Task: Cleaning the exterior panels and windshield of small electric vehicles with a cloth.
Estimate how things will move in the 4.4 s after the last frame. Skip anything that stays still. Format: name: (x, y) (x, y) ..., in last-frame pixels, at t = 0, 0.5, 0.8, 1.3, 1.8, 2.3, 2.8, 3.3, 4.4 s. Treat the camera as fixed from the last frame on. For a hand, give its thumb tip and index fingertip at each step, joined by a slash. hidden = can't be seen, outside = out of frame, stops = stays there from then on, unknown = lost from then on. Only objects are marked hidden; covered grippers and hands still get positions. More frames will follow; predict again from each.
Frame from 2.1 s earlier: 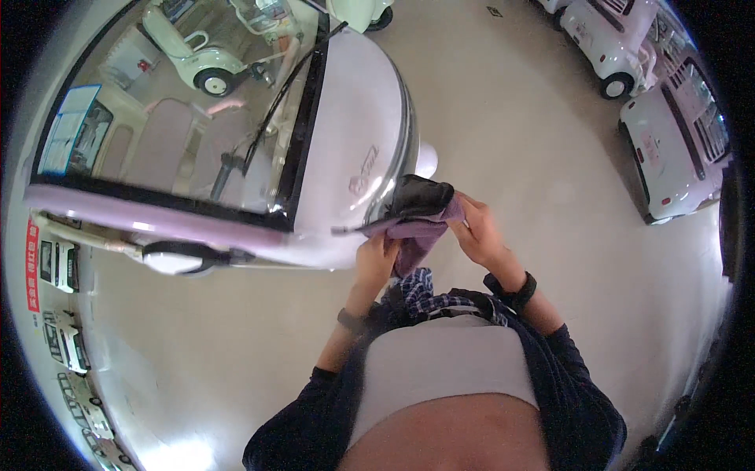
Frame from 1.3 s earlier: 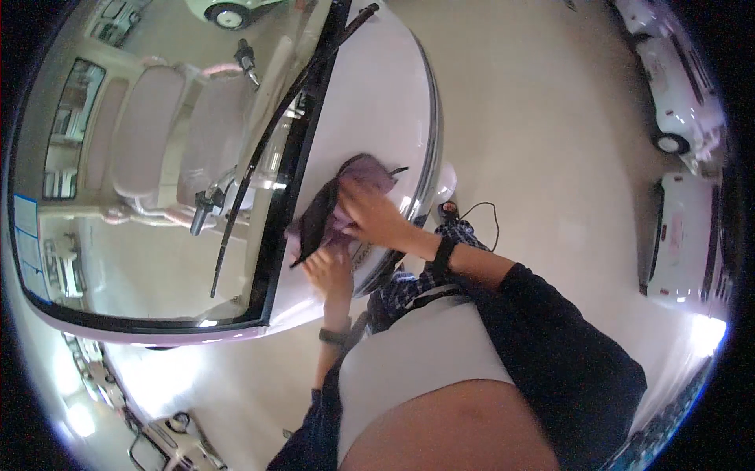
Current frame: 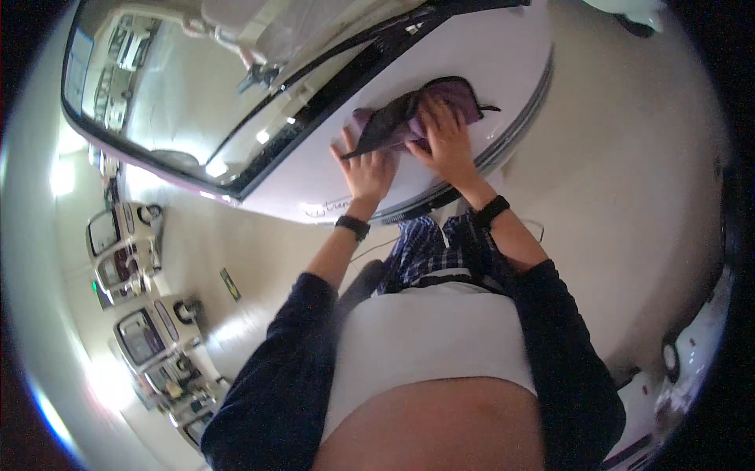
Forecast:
purple cleaning cloth with black trim: (416, 115) (434, 122) (438, 125) (444, 121) (443, 123) (375, 156) (340, 207) (448, 179) (355, 165)
left hand: (389, 154)/(375, 133) (403, 156)/(397, 136) (406, 161)/(402, 145) (415, 156)/(410, 134) (432, 153)/(421, 130) (373, 203)/(355, 189) (325, 231)/(299, 217) (413, 216)/(412, 201) (346, 179)/(324, 162)
right hand: (410, 145)/(420, 108) (433, 146)/(447, 116) (439, 150)/(455, 122) (447, 146)/(465, 120) (441, 153)/(457, 122) (385, 184)/(364, 155) (355, 235)/(338, 207) (452, 197)/(450, 157) (378, 182)/(357, 141)

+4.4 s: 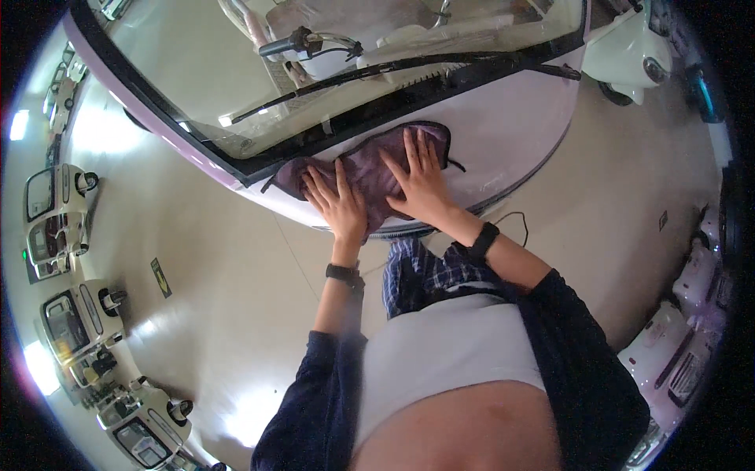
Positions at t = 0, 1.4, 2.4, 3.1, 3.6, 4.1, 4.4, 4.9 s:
purple cleaning cloth with black trim: (372, 174) (369, 145) (480, 128) (323, 161) (353, 177) (348, 166) (384, 180) (445, 155)
left hand: (355, 187)/(337, 163) (349, 146)/(324, 121) (473, 128)/(475, 91) (309, 161)/(261, 155) (346, 185)/(312, 164) (341, 174)/(312, 151) (381, 194)/(358, 168) (437, 171)/(423, 139)
right hand: (389, 198)/(384, 150) (392, 156)/(387, 119) (487, 153)/(486, 120) (355, 170)/(331, 139) (386, 195)/(365, 167) (372, 188)/(342, 155) (411, 211)/(388, 176) (461, 190)/(447, 151)

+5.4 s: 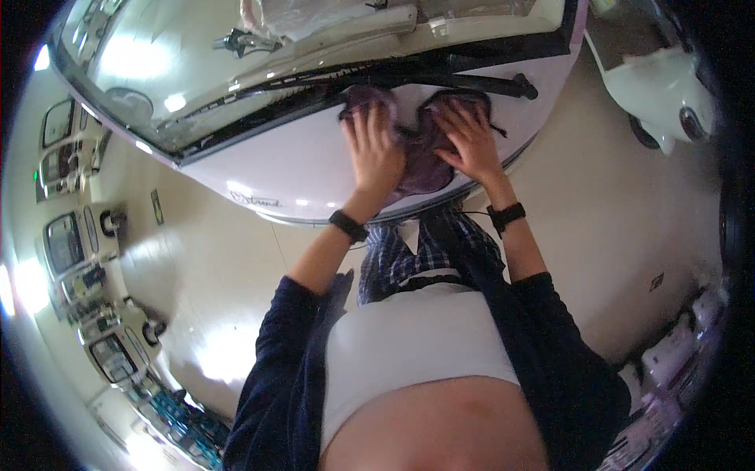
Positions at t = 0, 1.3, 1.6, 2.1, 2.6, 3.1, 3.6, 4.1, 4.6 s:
purple cleaning cloth with black trim: (416, 138) (379, 183) (346, 205) (464, 193) (541, 119) (529, 85) (518, 114) (537, 5) outside
left hand: (397, 147)/(383, 113) (387, 215)/(362, 199) (369, 231)/(351, 221) (458, 230)/(450, 216) (534, 151)/(540, 123) (524, 128)/(506, 110) (510, 147)/(503, 121) (532, 28)/outside outside
right hand: (436, 152)/(437, 116) (386, 213)/(355, 177) (346, 225)/(317, 217) (471, 208)/(450, 201) (549, 115)/(545, 99) (514, 94)/(493, 75) (517, 114)/(517, 88) outside unknown

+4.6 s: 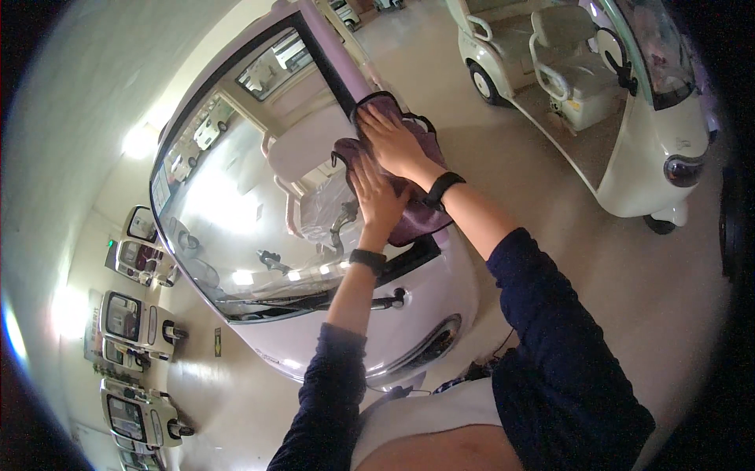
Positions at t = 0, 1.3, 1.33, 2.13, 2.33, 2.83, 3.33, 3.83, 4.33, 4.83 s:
purple cleaning cloth with black trim: (395, 167) (442, 304) (444, 307) (357, 328) (340, 335) (360, 363) (424, 353) (380, 330) (332, 338) (331, 354)
left hand: (409, 187)/(371, 157) (441, 333)/(429, 313) (439, 339)/(429, 319) (346, 341)/(326, 325) (329, 355)/(310, 344) (346, 384)/(328, 375) (410, 369)/(399, 350) (358, 323)/(348, 301) (312, 337)/(298, 321) (312, 359)/(300, 347)
right hand: (374, 144)/(362, 121) (438, 309)/(433, 289) (438, 314)/(433, 294) (343, 321)/(336, 299) (317, 336)/(307, 318) (341, 382)/(326, 368) (434, 361)/(423, 347) (395, 344)/(392, 314) (342, 341)/(340, 319) (334, 358)/(328, 338)

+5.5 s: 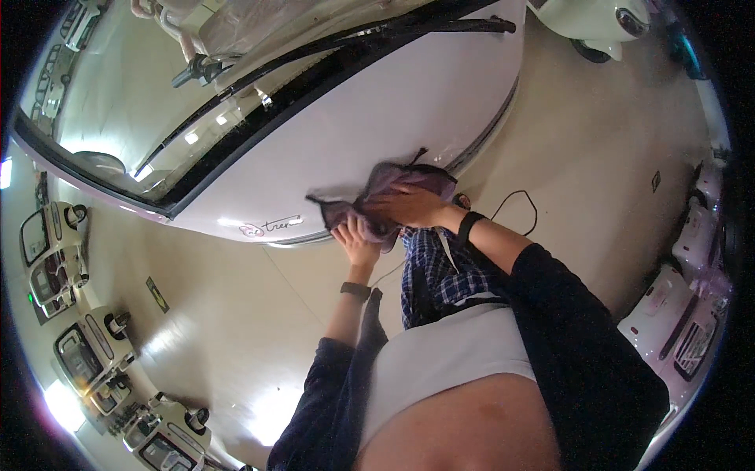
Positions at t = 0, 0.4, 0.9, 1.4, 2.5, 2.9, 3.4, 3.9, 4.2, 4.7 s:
purple cleaning cloth with black trim: (387, 200) (452, 170) (458, 217) (499, 211) (426, 187) (439, 178) (479, 103) (457, 161) (438, 187) (423, 199)
left hand: (379, 234)/(356, 215) (443, 182)/(451, 163) (418, 210)/(417, 205) (462, 218)/(461, 212) (359, 235)/(356, 231) (373, 216)/(371, 206) (483, 130)/(490, 98) (452, 186)/(471, 163) (418, 213)/(438, 193) (377, 228)/(390, 211)
right hand: (394, 225)/(368, 210) (469, 194)/(465, 179) (475, 206)/(478, 202) (529, 214)/(529, 205) (454, 167)/(468, 148) (459, 155)/(477, 130) (487, 89)/(498, 80) (460, 165)/(468, 144) (447, 185)/(461, 169) (442, 182)/(465, 168)

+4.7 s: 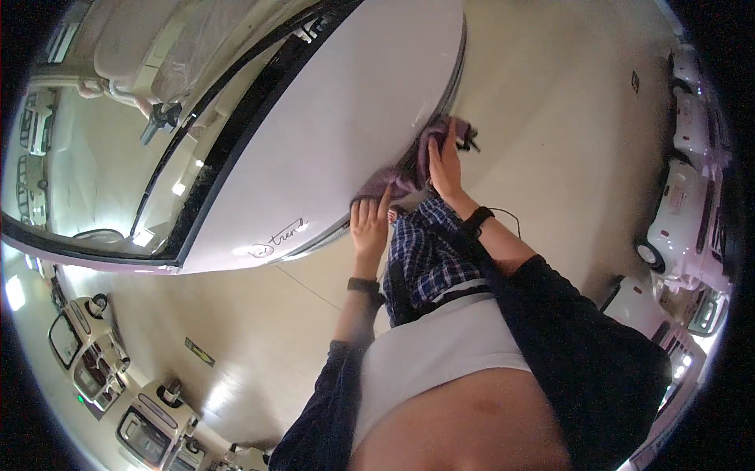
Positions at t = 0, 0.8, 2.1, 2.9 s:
purple cleaning cloth with black trim: (413, 167) (412, 157) (315, 244) (309, 228)
left hand: (379, 210)/(385, 189) (396, 202)/(399, 185) (313, 267)/(313, 261) (314, 253)/(291, 248)
right hand: (425, 145)/(442, 124) (420, 138)/(422, 122) (326, 255)/(312, 246) (330, 250)/(316, 245)

